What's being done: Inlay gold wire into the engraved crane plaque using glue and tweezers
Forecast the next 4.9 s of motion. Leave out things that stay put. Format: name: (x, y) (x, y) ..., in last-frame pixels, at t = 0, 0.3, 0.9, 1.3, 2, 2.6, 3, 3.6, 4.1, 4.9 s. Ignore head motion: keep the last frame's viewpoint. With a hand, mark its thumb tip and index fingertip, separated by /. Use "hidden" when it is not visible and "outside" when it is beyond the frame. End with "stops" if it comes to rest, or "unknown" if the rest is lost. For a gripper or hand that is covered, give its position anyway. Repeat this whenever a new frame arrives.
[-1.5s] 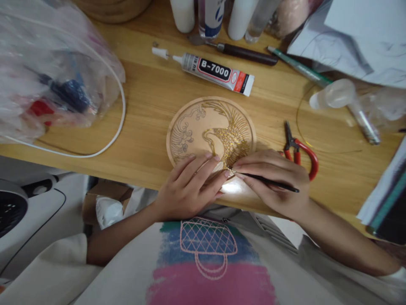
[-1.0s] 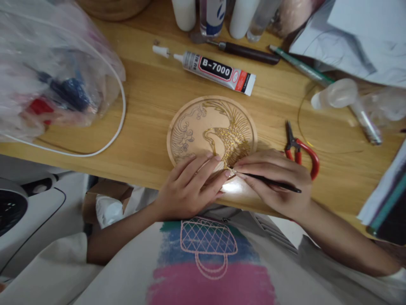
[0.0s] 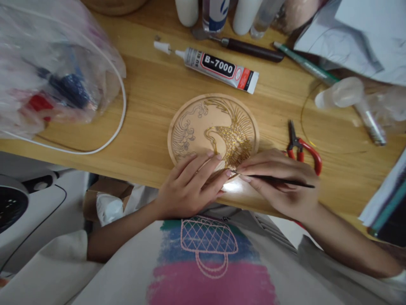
black tweezers: (274, 180) (270, 181) (267, 182) (268, 181) (269, 174) (269, 169) (269, 169) (268, 175) stops

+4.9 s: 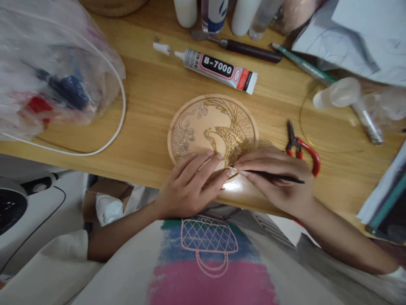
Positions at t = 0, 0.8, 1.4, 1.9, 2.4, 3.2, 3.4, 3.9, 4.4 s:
black tweezers: (268, 175) (268, 173) (269, 173) (269, 172) (271, 172) (276, 176) (269, 176) (266, 180) (268, 173)

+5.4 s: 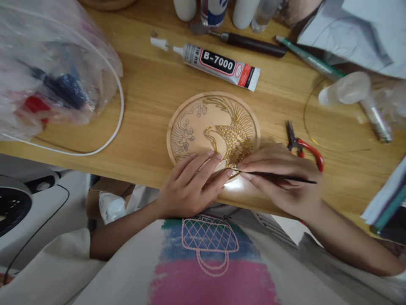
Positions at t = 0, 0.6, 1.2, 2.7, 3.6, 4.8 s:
round wooden crane plaque: (213, 136) (213, 136) (213, 136) (213, 137) (213, 140) (208, 146)
black tweezers: (275, 176) (269, 180) (266, 183) (266, 179) (276, 176) (342, 285)
left hand: (221, 186)/(230, 172) (222, 187)/(230, 172) (221, 186)/(230, 172) (216, 183)/(223, 181) (212, 186)/(222, 178) (51, 235)/(94, 197)
right hand: (246, 173)/(238, 174) (244, 175)/(236, 174) (241, 176)/(230, 174) (242, 175)/(235, 177) (244, 181)/(240, 182) (276, 231)/(281, 243)

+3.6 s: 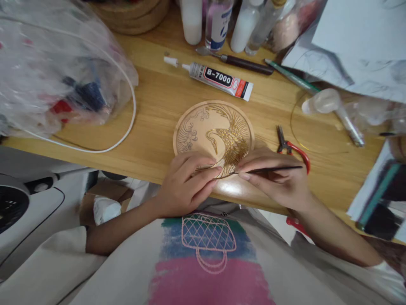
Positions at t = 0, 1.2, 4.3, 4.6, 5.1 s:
black tweezers: (268, 169) (314, 241) (261, 189) (267, 185) (276, 177)
left hand: (213, 180)/(221, 173) (84, 208)/(108, 188) (139, 176)/(164, 160) (222, 174)/(232, 150) (220, 174)/(232, 155)
right hand: (241, 175)/(237, 175) (266, 207)/(269, 212) (251, 174)/(251, 164) (250, 170)/(262, 159) (253, 165)/(258, 156)

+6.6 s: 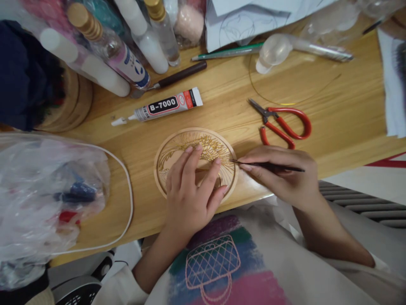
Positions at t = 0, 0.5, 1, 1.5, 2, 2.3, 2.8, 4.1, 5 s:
black tweezers: (267, 165) (269, 166) (267, 168) (266, 168) (268, 168) (267, 169) (273, 168) (292, 159) (290, 161)
left hand: (221, 183)/(220, 162) (221, 183)/(220, 162) (221, 183)/(220, 163) (221, 183)/(220, 163) (222, 183)/(222, 162) (222, 183)/(222, 162) (220, 185)/(221, 162) (226, 190)/(220, 158) (229, 190)/(228, 160)
right hand: (244, 169)/(239, 165) (245, 169)/(240, 165) (244, 169)/(239, 166) (244, 170)/(239, 167) (244, 172)/(240, 168) (244, 172)/(239, 169) (247, 172)/(244, 166) (258, 161)/(261, 154) (256, 161)/(257, 156)

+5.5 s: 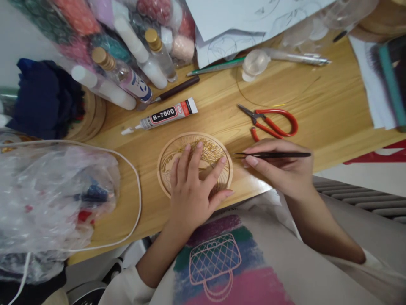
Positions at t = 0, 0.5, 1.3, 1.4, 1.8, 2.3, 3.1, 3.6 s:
left hand: (230, 188)/(224, 160) (228, 188)/(220, 158) (223, 182)/(217, 159) (222, 181)/(217, 159) (219, 183)/(213, 157) (232, 186)/(217, 157) stops

